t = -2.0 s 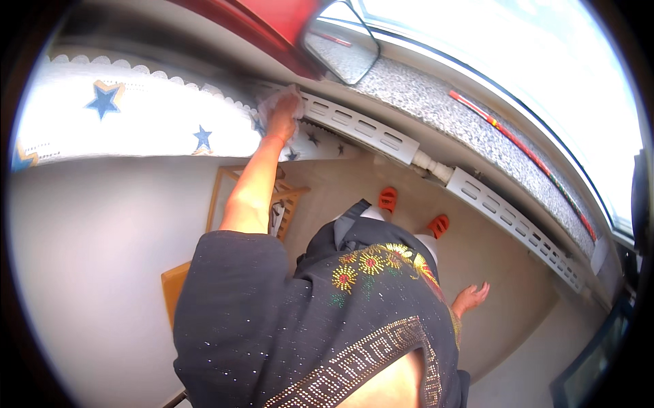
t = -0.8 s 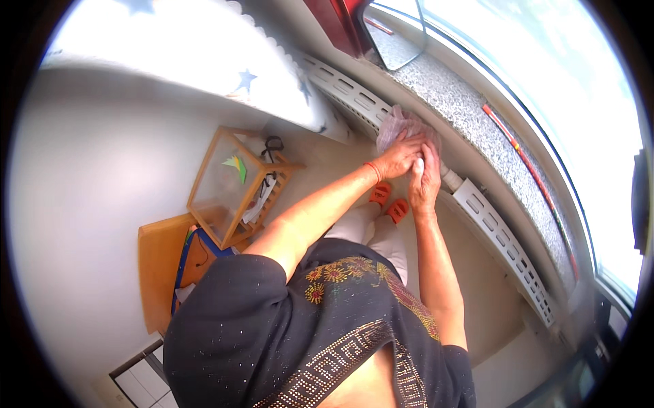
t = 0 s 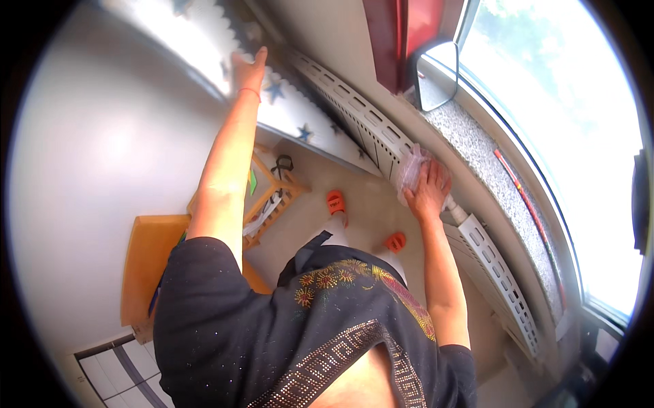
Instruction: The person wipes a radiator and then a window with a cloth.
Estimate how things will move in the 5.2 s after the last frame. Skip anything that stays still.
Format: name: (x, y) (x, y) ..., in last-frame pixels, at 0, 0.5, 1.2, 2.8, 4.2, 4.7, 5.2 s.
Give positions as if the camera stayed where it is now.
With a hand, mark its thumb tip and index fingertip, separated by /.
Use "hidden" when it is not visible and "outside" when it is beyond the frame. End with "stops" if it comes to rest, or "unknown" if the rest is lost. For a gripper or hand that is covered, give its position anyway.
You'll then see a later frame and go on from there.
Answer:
pale pink cleaning cloth: (417, 173) (426, 174) (432, 187) (308, 73) (385, 143) (397, 151) (312, 77)
star-patterned curtain: (250, 76) (235, 57) (208, 75) hidden hidden hidden (199, 82)
left hand: (271, 50)/(238, 50) (250, 19)/(199, 26) (159, 46)/(146, 56) unknown
right hand: (409, 191)/(427, 164) (417, 193)/(441, 168) (434, 199)/(448, 176) (310, 82)/(308, 64) (384, 153)/(384, 127) (400, 160)/(396, 138) (317, 81)/(306, 72)

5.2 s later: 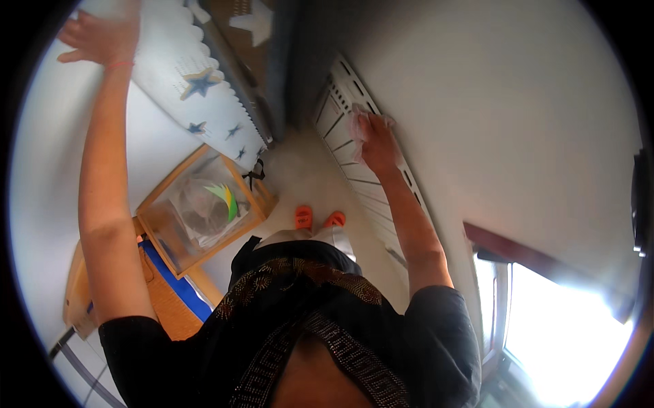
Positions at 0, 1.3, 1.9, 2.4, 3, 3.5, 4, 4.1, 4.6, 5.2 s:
pale pink cleaning cloth: (366, 131) (394, 188) (425, 248) (433, 268) (428, 227) (422, 227) (432, 256) (433, 267) (406, 201) (423, 264)
star-patterned curtain: (202, 87) (226, 141) (322, 175) (390, 217) (448, 195) stops
right hand: (369, 138)/(362, 120) (404, 197)/(403, 175) (429, 255)/(433, 238) (435, 272)/(440, 258) (418, 235)/(433, 221) (381, 321)/(391, 325) (349, 336)/(357, 334) (348, 342)/(356, 340) (317, 360)/(321, 359) (359, 353)/(363, 351)

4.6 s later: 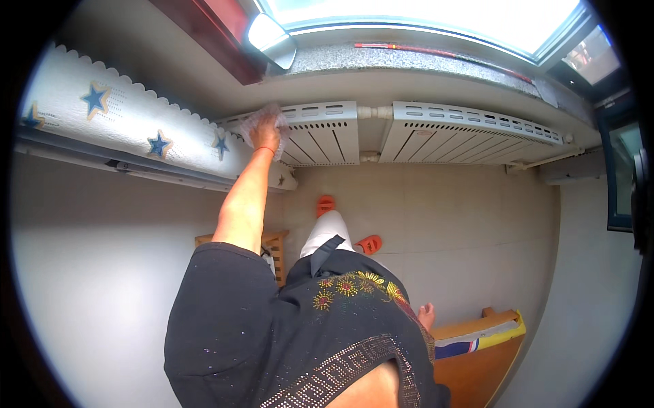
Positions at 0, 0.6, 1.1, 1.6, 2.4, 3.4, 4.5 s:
pale pink cleaning cloth: (264, 128) (347, 131) (334, 65) (300, 20) (493, 73) (506, 124) (512, 129)
left hand: (278, 125)/(276, 112) (363, 151)/(369, 134) (284, 64)/(319, 43) (276, 15)/(280, 3) (443, 32)/(470, 21) (487, 117)/(490, 107) (514, 173)/(533, 153)
right hand: (422, 307)/(428, 302) (441, 259)/(447, 252) (440, 225)/(443, 221) (485, 205)/(486, 200) (514, 102)/(487, 83) (541, 144)/(529, 127) (541, 147)/(516, 125)

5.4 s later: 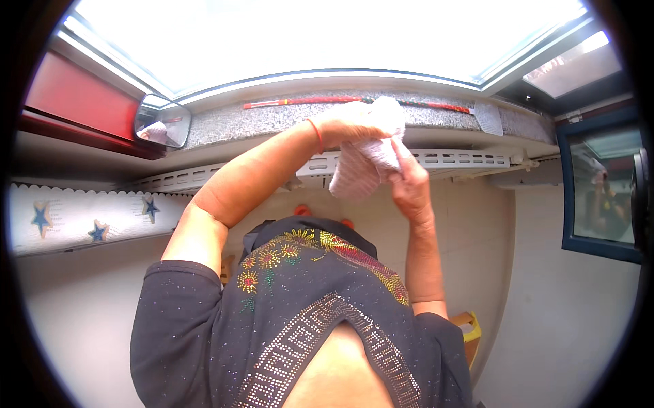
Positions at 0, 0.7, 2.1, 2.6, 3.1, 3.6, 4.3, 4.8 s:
pale pink cleaning cloth: (370, 151) (417, 128) (434, 117) (410, 143) (446, 117) (500, 65) hidden (516, 20)
left hand: (389, 133)/(390, 129) (386, 136)/(384, 133) (437, 184)/(444, 147) (377, 99)/(407, 107) (420, 131)/(427, 104) (295, 144)/(287, 121) (298, 138)/(289, 119) (301, 137)/(288, 119)
right hand: (390, 171)/(393, 139) (461, 104)/(436, 91) (446, 150)/(427, 122) (459, 147)/(432, 115) (466, 111)/(448, 95) (484, 48)/(520, 72) unknown

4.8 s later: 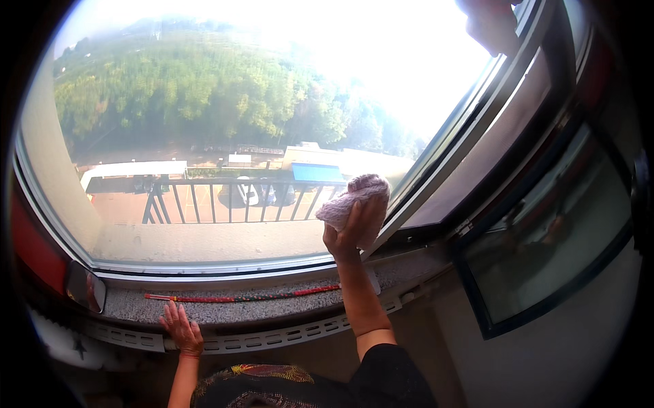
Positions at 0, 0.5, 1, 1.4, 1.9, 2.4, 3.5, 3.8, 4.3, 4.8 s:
pale pink cleaning cloth: (356, 204) (467, 97) (429, 76) (432, 106) (428, 124) (303, 39) (418, 76) (440, 110) (156, 9) hidden
left hand: (192, 323)/(179, 307) (190, 323)/(178, 307) (191, 322)/(179, 306) (195, 321)/(184, 305) (182, 333)/(170, 314) (100, 341)/(95, 329) unknown
right hand: (329, 216)/(357, 201) (455, 88)/(492, 69) (399, 85)/(429, 46) (410, 106)/(448, 84) (437, 84)/(435, 76) (290, 8)/(288, 2) (409, 70)/(453, 49) (444, 89)/(467, 80) (158, 16)/outside unknown

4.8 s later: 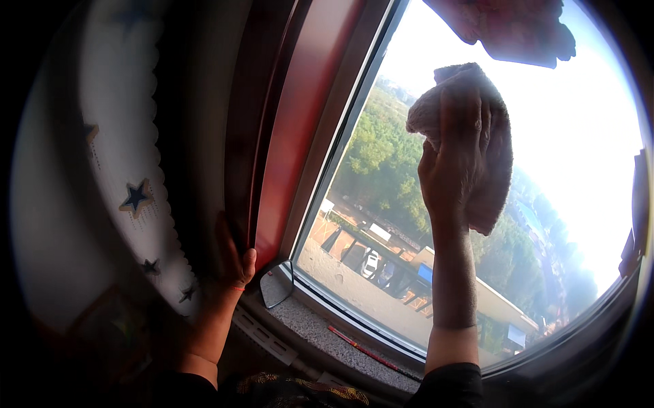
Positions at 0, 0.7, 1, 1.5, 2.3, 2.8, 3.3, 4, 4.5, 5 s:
pale pink cleaning cloth: (468, 138) (429, 130) (498, 159) (397, 150) (589, 297) (575, 318) (536, 257) (353, 220) (350, 268) (408, 281)
left hand: (254, 253)/(224, 216) (255, 253)/(228, 221) (250, 248)/(224, 217) (253, 248)/(229, 223) (233, 235)/(214, 214) (244, 239)/(218, 214) (254, 244)/(227, 217) (261, 248)/(236, 221) (261, 247)/(235, 219) (252, 243)/(230, 215)
right hand: (432, 134)/(446, 92) (399, 113)/(393, 66) (481, 146)/(480, 123) (367, 151)/(357, 118) (595, 284)/(609, 281) (577, 308)/(594, 308) (520, 251)/(545, 238) (333, 234)/(317, 211) (331, 277)/(318, 262) (386, 276)/(398, 266)

